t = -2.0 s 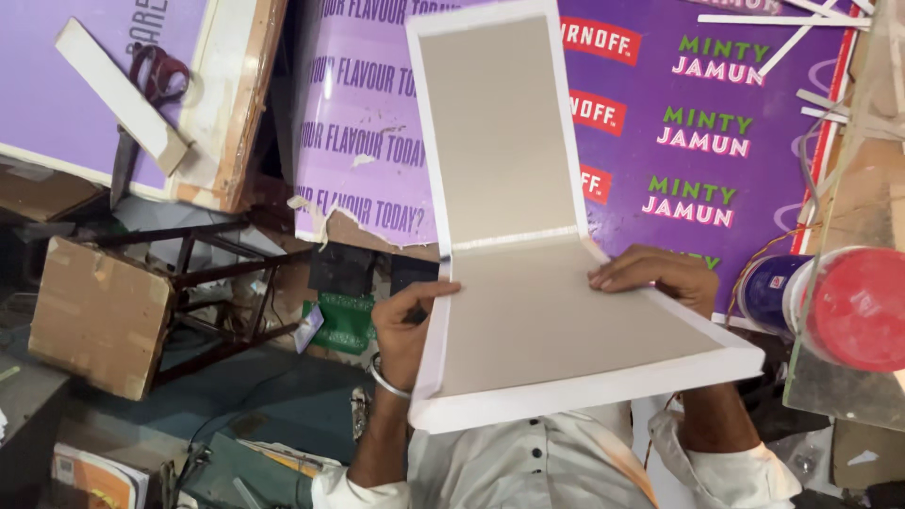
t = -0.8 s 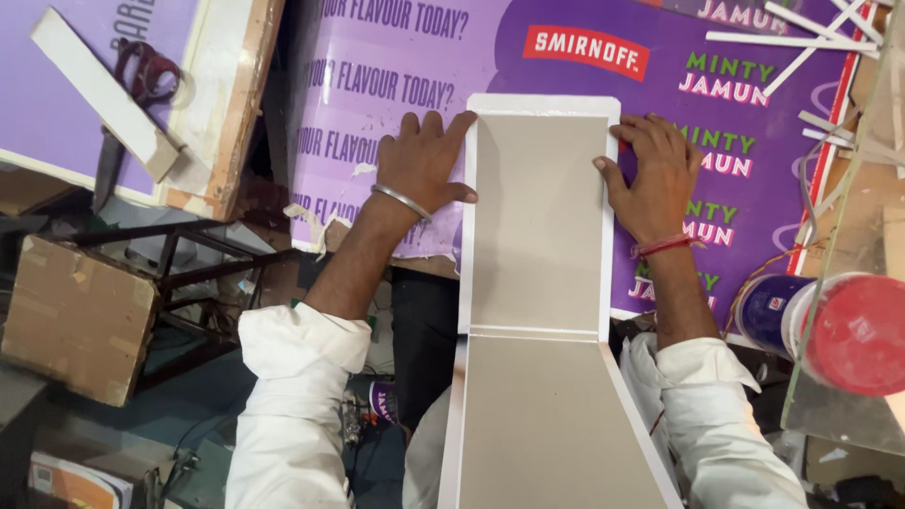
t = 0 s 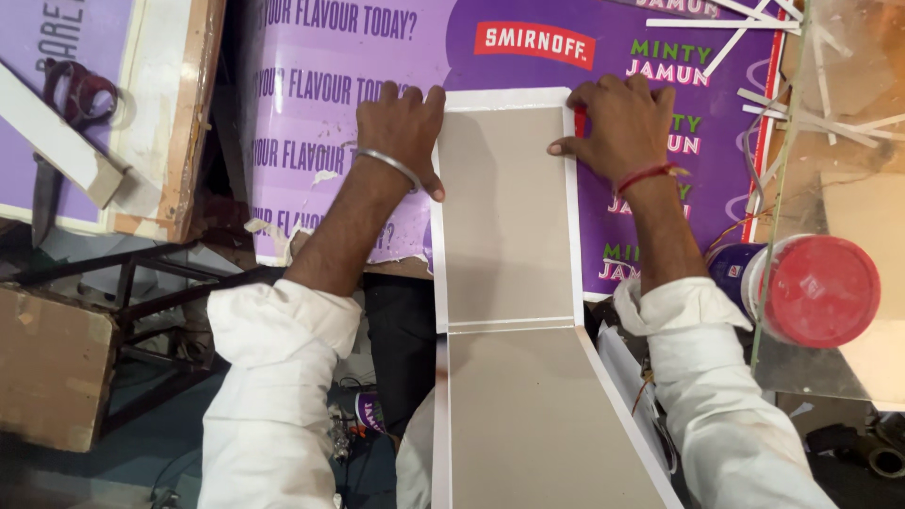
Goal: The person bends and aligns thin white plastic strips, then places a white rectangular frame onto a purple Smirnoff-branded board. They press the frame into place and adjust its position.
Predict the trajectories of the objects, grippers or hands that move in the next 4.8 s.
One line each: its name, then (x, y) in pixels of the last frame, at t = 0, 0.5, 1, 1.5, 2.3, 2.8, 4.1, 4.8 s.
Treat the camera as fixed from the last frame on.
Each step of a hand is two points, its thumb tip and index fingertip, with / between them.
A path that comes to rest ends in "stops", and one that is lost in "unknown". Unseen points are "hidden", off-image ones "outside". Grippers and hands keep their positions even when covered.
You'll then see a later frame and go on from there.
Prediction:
hinged grey cardboard cover with white border: (509, 327) (503, 337) (502, 331) (501, 339) (486, 348) stops
left hand: (437, 200)/(423, 114) (436, 202)/(426, 107) (449, 159)/(421, 96) (430, 164)/(426, 112) (424, 173)/(427, 140) (491, 195)/(457, 119) (470, 193)/(408, 116) (461, 190)/(416, 132)
right hand: (551, 156)/(577, 109) (551, 158)/(574, 119) (548, 162)/(574, 66) (543, 164)/(558, 118) (503, 197)/(510, 127) (508, 194)/(515, 156) (509, 187)/(564, 124) (516, 185)/(552, 134)

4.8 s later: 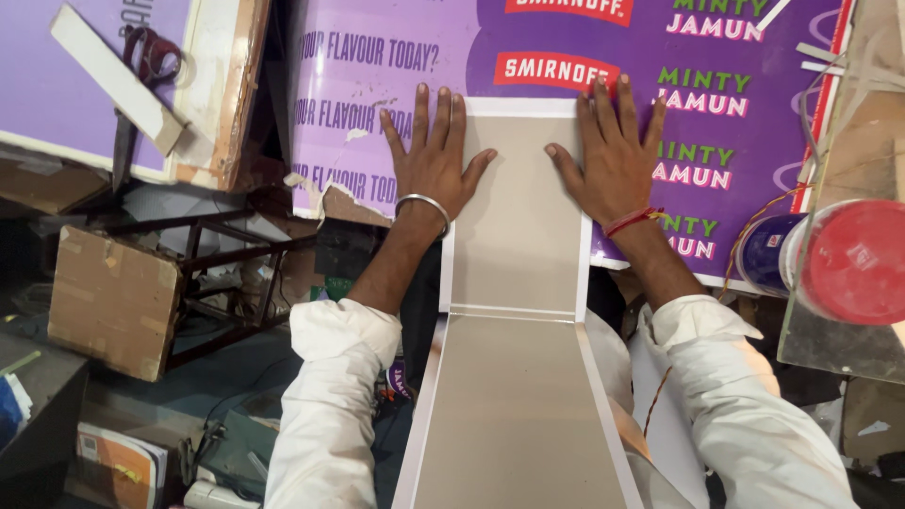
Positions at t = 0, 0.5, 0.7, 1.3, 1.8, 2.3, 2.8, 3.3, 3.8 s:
hinged grey cardboard cover with white border: (513, 314) (512, 316) (514, 317) (474, 353) (424, 296) (423, 274) (559, 134) (551, 134) (511, 302)
left hand: (493, 152)/(452, 95) (489, 158)/(447, 98) (447, 231)/(441, 191) (351, 340)/(387, 327) (338, 201)/(366, 197) (388, 120)/(399, 132) (324, 83)/(302, 55) (493, 227)/(490, 211) (395, 424)/(403, 430)
right hand: (548, 149)/(586, 97) (550, 150)/(588, 94) (553, 149)/(594, 92) (576, 172)/(593, 145) (575, 234)/(606, 183) (610, 313)/(605, 283) (622, 354)/(637, 361) (522, 364)/(535, 372) (589, 256)/(609, 237)

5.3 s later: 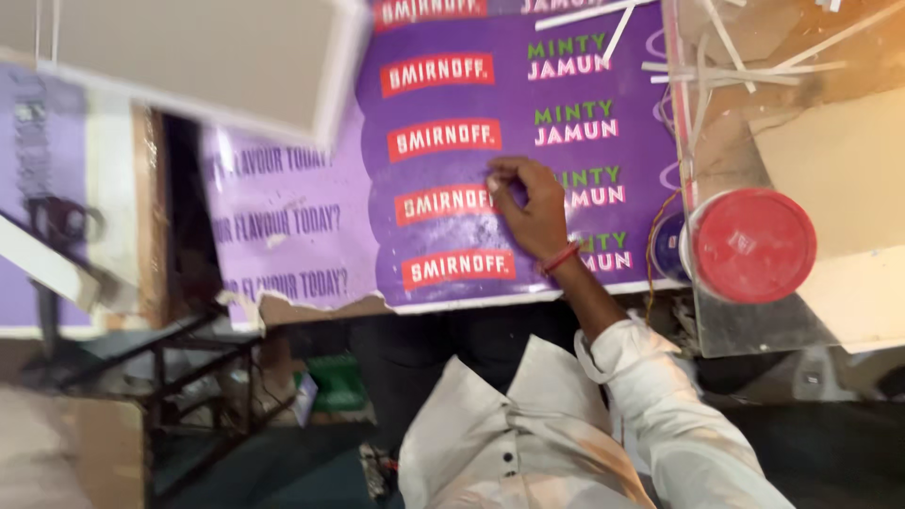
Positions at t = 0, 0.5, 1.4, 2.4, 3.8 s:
left hand: (203, 182)/(214, 176) (408, 270)/(390, 253) (412, 277)/(401, 248) (412, 272)/(403, 249) (415, 274)/(410, 253)
right hand: (493, 176)/(493, 159) (469, 187)/(466, 180) (422, 288)/(404, 270) stops

